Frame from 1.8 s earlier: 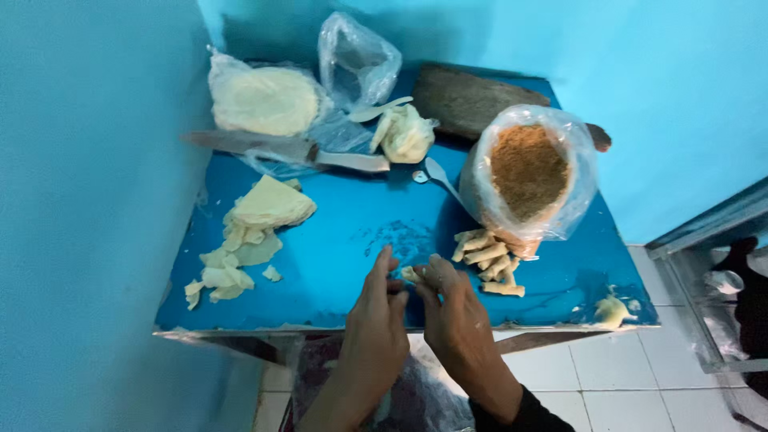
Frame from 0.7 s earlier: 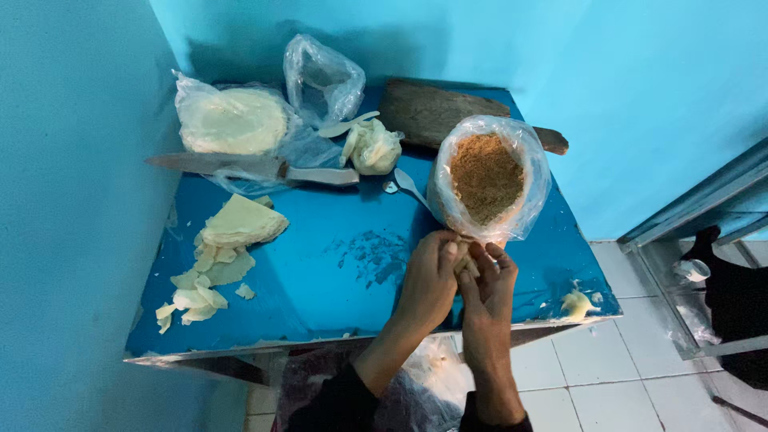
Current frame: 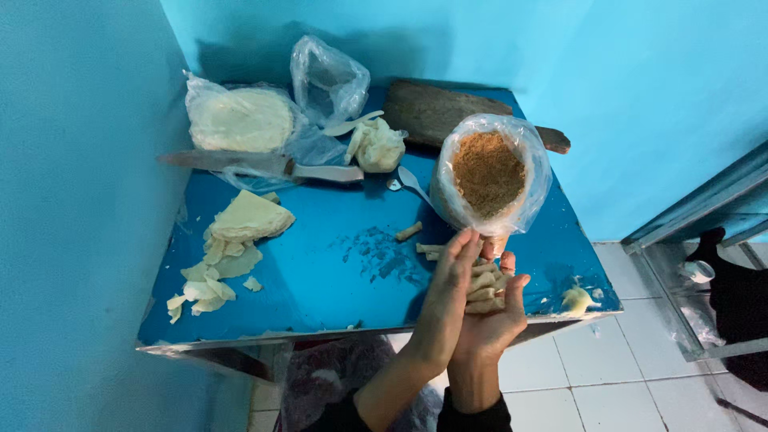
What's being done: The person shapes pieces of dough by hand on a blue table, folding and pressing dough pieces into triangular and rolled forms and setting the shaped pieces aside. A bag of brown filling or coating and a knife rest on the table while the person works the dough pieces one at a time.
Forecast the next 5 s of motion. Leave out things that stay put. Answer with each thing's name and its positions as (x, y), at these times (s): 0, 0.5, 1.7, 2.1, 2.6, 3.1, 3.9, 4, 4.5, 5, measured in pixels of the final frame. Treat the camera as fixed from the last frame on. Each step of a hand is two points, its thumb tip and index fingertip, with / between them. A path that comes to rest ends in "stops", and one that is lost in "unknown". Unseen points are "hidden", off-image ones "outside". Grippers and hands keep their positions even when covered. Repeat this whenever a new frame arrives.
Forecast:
bunch of small dough rolls: (484, 288) (513, 295) (493, 305) (507, 308) (519, 312) (439, 352) (459, 427) (479, 410) hidden hidden
left hand: (455, 264)/(473, 236) (440, 262)/(441, 245) (427, 234)/(427, 211) (434, 253)/(416, 236) (459, 268)/(443, 248) (466, 387)/(454, 354) outside outside/(363, 424) (381, 425)/(377, 391) (406, 423)/(394, 400)
right hand: (529, 278)/(505, 252) (569, 290)/(541, 270) (549, 292)/(514, 268) (563, 296)/(531, 274) (575, 302)/(542, 278) (490, 346)/(451, 313) (478, 390)/(457, 381) (489, 365)/(465, 359) (456, 329)/(444, 328) (445, 380)/(450, 356)

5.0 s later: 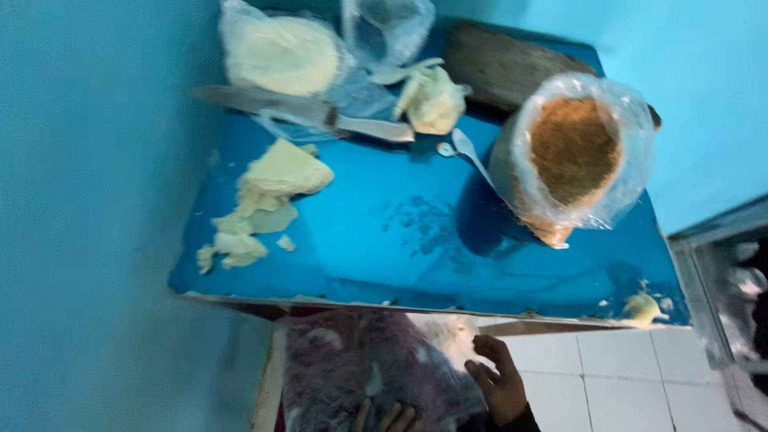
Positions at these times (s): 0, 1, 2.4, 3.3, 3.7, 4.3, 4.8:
stack of triangular dough wrappers: (288, 169) (286, 162) (366, 275) (435, 268) (447, 265) (467, 259) (394, 275)
left hand: (423, 391)/(412, 366) (376, 315)/(369, 300) (293, 260)/(337, 214) (336, 257)/(407, 218) (338, 257)/(414, 222) (316, 305)/(341, 279) (349, 276)/(383, 259)
right hand: (468, 357)/(476, 334) (311, 186)/(275, 142) (392, 281)/(408, 226) (460, 287)/(483, 253) (448, 307)/(452, 271) (483, 275)/(499, 236) (406, 260)/(417, 206)

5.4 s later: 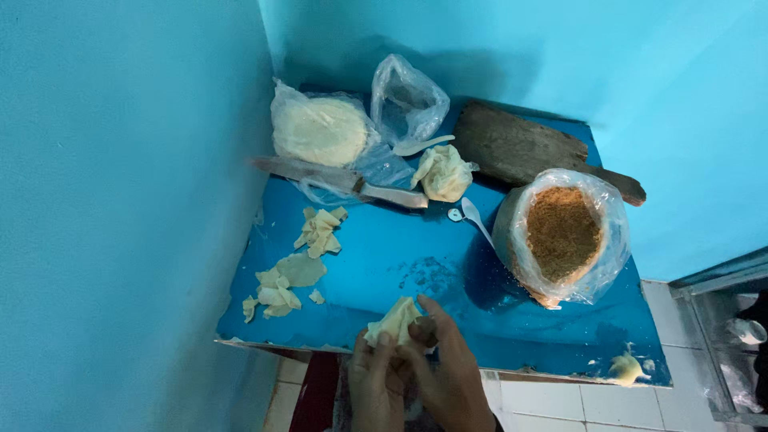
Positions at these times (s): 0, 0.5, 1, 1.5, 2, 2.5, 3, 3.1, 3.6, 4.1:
stack of triangular dough wrappers: (394, 325) (371, 315) (350, 285) stops
thin dough wrapper piece: hidden (445, 313) (438, 320) (438, 320) (438, 320) (438, 323) (447, 328) (448, 327) (436, 329) (436, 329)
left hand: (380, 330)/(385, 319) (359, 307)/(349, 295) (408, 332)/(415, 308) (451, 380)/(450, 347) (436, 364)/(425, 340) (436, 371)/(430, 343) (418, 355)/(423, 341) (421, 363)/(429, 346) (421, 368)/(422, 352) (416, 370)/(421, 349)
right hand: (405, 348)/(424, 300) (470, 325)/(500, 286) (471, 320)/(472, 273) (552, 374)/(533, 333) (614, 391)/(589, 365) (466, 336)/(449, 303) (495, 338)/(467, 301) (494, 338)/(457, 306) (477, 330)/(456, 301) (573, 274)/(564, 245)

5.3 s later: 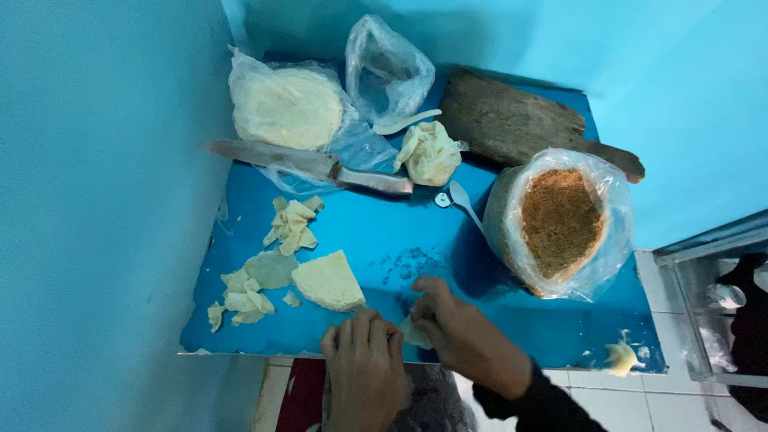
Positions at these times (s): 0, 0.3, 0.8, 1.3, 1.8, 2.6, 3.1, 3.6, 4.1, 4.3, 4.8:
thin dough wrapper piece: (414, 332) (414, 332) (429, 326) (424, 317) (424, 312) (429, 313) (420, 301) (476, 304) stops
plastic bag of brown filling: (559, 223) (559, 223) (559, 223) (559, 223) (559, 223) (559, 223) (559, 223) (559, 223) (565, 222) (577, 216) (577, 220)
left hand: (398, 334)/(390, 331) (397, 335)/(389, 332) (407, 344)/(409, 332) (414, 348)/(418, 331) (416, 342)/(416, 326) (412, 336)/(408, 323) (430, 324)/(407, 276) (455, 351)/(446, 302) (426, 354)/(418, 313) (431, 350)/(423, 311) (516, 283)/(498, 272)
right hand: (422, 326)/(416, 288) (451, 341)/(431, 303) (461, 336)/(460, 287) (440, 356)/(439, 291) (438, 335)/(438, 294) (444, 331)/(447, 296) (436, 320)/(430, 275) (524, 315)/(509, 277) (545, 305)/(533, 276) (576, 315)/(562, 290) (659, 249)/(706, 235)

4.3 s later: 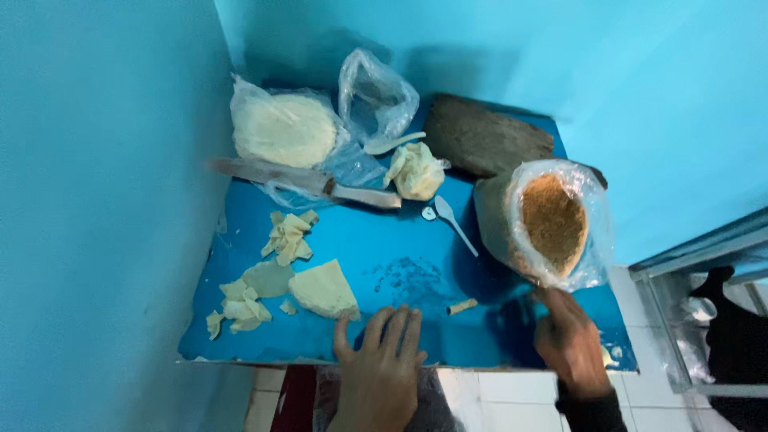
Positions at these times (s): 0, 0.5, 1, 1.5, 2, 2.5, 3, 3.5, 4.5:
thin dough wrapper piece: hidden hidden hidden hidden hidden hidden hidden (337, 273) (406, 299)
left hand: (421, 351)/(414, 313) (497, 284)/(481, 275) (515, 265)/(497, 233) (406, 340)/(405, 318) (331, 318)/(310, 286) (318, 295)/(298, 274) (319, 292)/(300, 274) (316, 288)/(311, 269) (400, 298)/(397, 296)
right hand: (552, 315)/(538, 292) (617, 250)/(657, 238) (601, 247)/(666, 217) (497, 324)/(501, 278) (343, 303)/(337, 273) (341, 295)/(341, 263) (345, 282)/(340, 243) (359, 254)/(367, 213) (416, 272)/(412, 248)

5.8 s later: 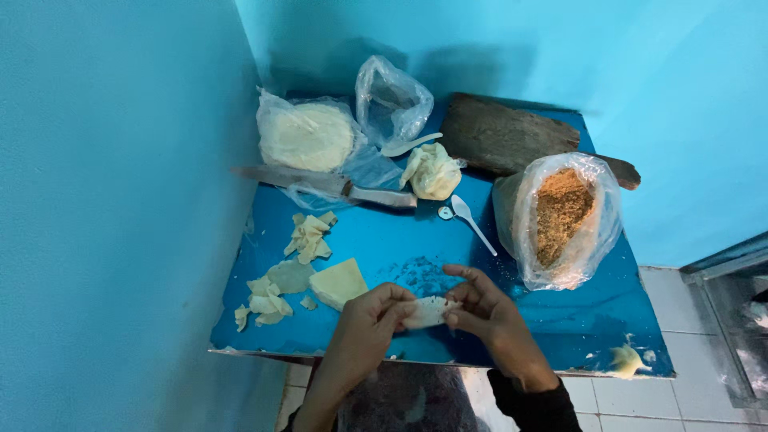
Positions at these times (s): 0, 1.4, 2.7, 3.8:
thin dough wrapper piece: (428, 312) (440, 329) stops
left hand: (411, 302)/(413, 305) (428, 374)/(427, 349) (432, 376)/(432, 350) (336, 317)/(344, 304)
right hand: (446, 316)/(446, 269) (673, 416)/(655, 390) (462, 334)/(436, 314) (519, 307)/(488, 290)

